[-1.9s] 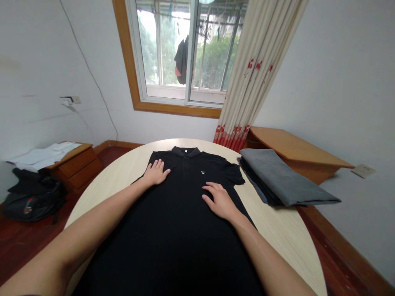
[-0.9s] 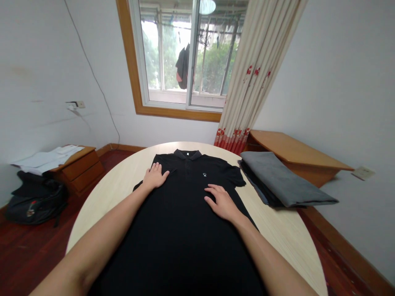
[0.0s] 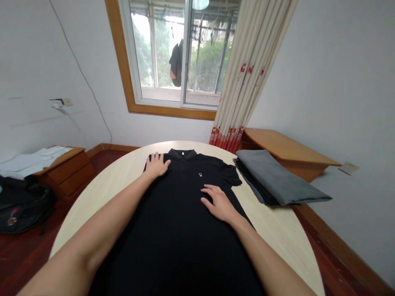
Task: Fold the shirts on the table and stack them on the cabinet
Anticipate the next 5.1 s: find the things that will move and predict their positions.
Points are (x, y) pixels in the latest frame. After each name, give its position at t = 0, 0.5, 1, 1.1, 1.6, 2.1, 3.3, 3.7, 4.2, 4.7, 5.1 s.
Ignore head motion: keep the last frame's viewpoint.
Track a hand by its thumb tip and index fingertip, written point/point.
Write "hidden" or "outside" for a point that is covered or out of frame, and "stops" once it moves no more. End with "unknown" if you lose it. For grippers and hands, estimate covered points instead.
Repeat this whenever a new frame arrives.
left hand: (169, 162)/(162, 156) (176, 175)/(174, 167) stops
right hand: (203, 198)/(200, 191) (219, 177)/(219, 173) (228, 174)/(229, 170) (228, 173)/(229, 169) (234, 170)/(235, 165) (229, 168)/(226, 163) (222, 178)/(225, 176) (207, 174)/(210, 169) (204, 168)/(208, 162) (202, 162)/(209, 157) (203, 159)/(209, 155)

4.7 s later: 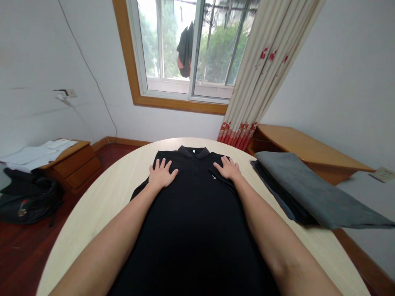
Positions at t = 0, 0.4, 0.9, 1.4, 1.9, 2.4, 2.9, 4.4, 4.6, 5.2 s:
black polo shirt: (196, 210) (196, 210) (196, 210) (196, 210) (196, 210) (197, 225) (206, 226) (203, 210) (202, 210) (204, 213)
left hand: (177, 169)/(170, 161) (178, 167)/(171, 159) (180, 175)/(174, 165) (149, 215)/(145, 198) (110, 282)/(102, 270) outside outside (174, 150)/(174, 147) (183, 153)/(186, 152) (189, 160)/(185, 153)
right hand: (214, 163)/(221, 158) (215, 160)/(222, 155) (215, 179)/(219, 172) (240, 205)/(245, 194) (249, 219)/(249, 207) (248, 219)/(248, 207) (249, 221)/(249, 210) (176, 291)/(166, 281) outside/(169, 288) outside

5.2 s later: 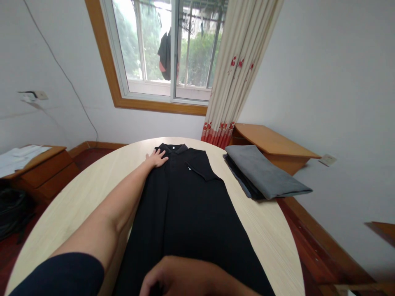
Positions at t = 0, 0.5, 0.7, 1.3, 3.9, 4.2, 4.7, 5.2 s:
black polo shirt: (184, 202) (184, 202) (184, 202) (184, 202) hidden (185, 210) (184, 204) (182, 202)
left hand: (168, 157)/(165, 151) (166, 166)/(165, 159) (166, 181)/(164, 171) (165, 283)/(168, 244) (160, 177)/(166, 173) stops
right hand: outside (151, 256)/(155, 258) (161, 229)/(164, 232) (180, 210)/(181, 211) unknown

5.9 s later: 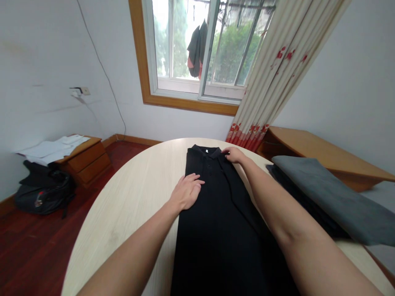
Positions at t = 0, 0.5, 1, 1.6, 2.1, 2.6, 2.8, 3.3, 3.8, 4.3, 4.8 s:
black polo shirt: (215, 210) (213, 209) (212, 212) (212, 212) (212, 212) (217, 219) (221, 222) (218, 224) (217, 220) (215, 215) (212, 209)
left hand: (199, 184)/(205, 184) (199, 184)/(205, 184) (202, 189)/(204, 182) (203, 178)/(202, 169) (199, 174)/(197, 170) (242, 256)/(238, 237) outside/(289, 284) (256, 273)/(260, 258) (264, 293)/(266, 282) outside outside
right hand: (227, 158)/(221, 153) (222, 153)/(221, 151) (213, 172)/(217, 165) (212, 161)/(216, 156) (257, 209)/(250, 196) (315, 288)/(292, 252) (326, 295)/(300, 262) outside/(275, 285) outside outside (219, 188)/(229, 187)

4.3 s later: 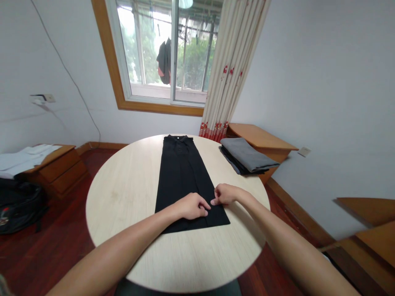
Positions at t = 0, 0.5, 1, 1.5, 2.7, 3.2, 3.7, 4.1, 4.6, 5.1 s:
black polo shirt: (184, 178) (184, 179) (183, 182) (183, 180) (183, 180) (183, 180) (183, 180) (185, 181) (186, 187) (183, 164)
left hand: (208, 215)/(211, 210) (207, 213)/(211, 211) (205, 213)/(212, 215) (207, 208)/(208, 193) (206, 206)/(208, 195) (200, 193)/(203, 183) (159, 171)/(165, 167) (164, 185)/(175, 180) (167, 194)/(173, 195) (164, 157)/(166, 159)
right hand: (212, 203)/(218, 203) (186, 162)/(193, 161) (187, 154)/(190, 157) (187, 153)/(189, 149) (196, 134)/(193, 135) (200, 154)/(200, 148) (203, 169)/(196, 162) (205, 182)/(197, 174) (206, 181)/(204, 182) (199, 159)/(198, 162)

